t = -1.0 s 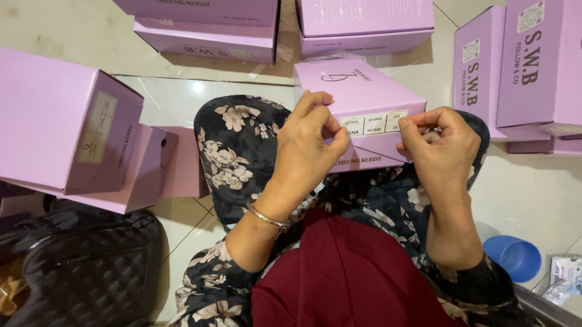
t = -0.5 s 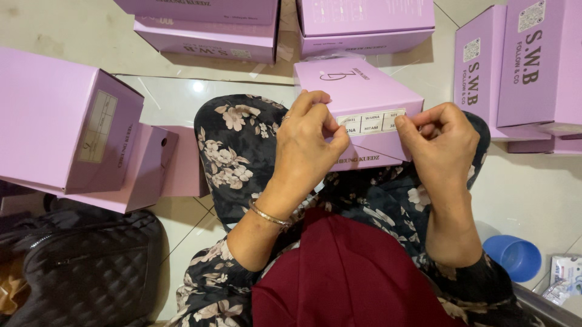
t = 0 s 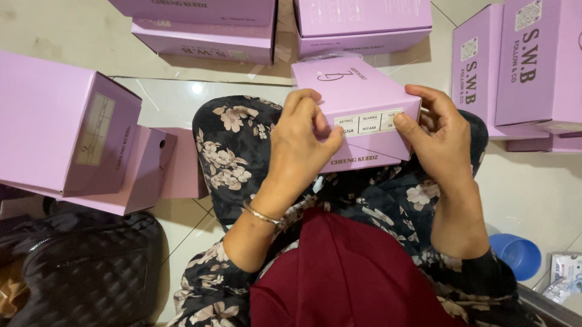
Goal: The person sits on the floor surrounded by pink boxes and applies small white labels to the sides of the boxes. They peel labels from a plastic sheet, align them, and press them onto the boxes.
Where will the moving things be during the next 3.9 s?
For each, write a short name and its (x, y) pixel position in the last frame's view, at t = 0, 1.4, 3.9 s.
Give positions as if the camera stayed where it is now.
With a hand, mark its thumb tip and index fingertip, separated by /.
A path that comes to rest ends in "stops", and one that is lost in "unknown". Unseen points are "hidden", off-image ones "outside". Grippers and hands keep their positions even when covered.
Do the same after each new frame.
small white printed label: (369, 123) (369, 138) hidden
left hand: (337, 129)/(320, 127) (354, 143)/(335, 105) outside
right hand: (398, 116)/(410, 87) (374, 135)/(407, 104) unknown

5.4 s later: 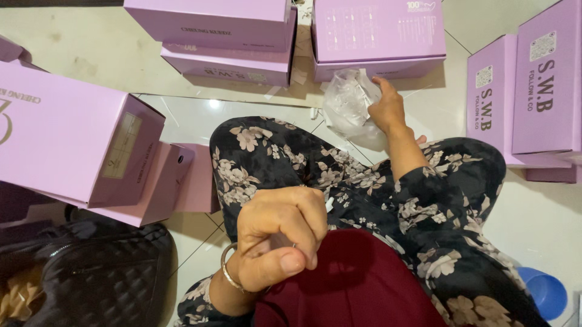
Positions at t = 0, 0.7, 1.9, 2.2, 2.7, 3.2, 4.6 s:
small white printed label: (366, 89) (363, 91) (335, 153) (346, 162) (363, 162) (373, 118) (345, 126)
clear plastic bag of labels: (351, 107) (354, 104) (354, 104) (354, 104) (354, 104) (354, 104) (348, 131)
left hand: (299, 260)/(306, 260) (294, 246)/(304, 249) (329, 144)/(351, 132) (341, 152)/(359, 134) (343, 159)/(350, 153) (350, 124)/(350, 114) (331, 126)/(333, 115)
right hand: (373, 100)/(370, 72) (368, 103)/(371, 80) (399, 150)/(396, 141) (401, 165)/(400, 162) (402, 175)/(409, 173) (402, 109)/(402, 110) (338, 124)/(338, 117)

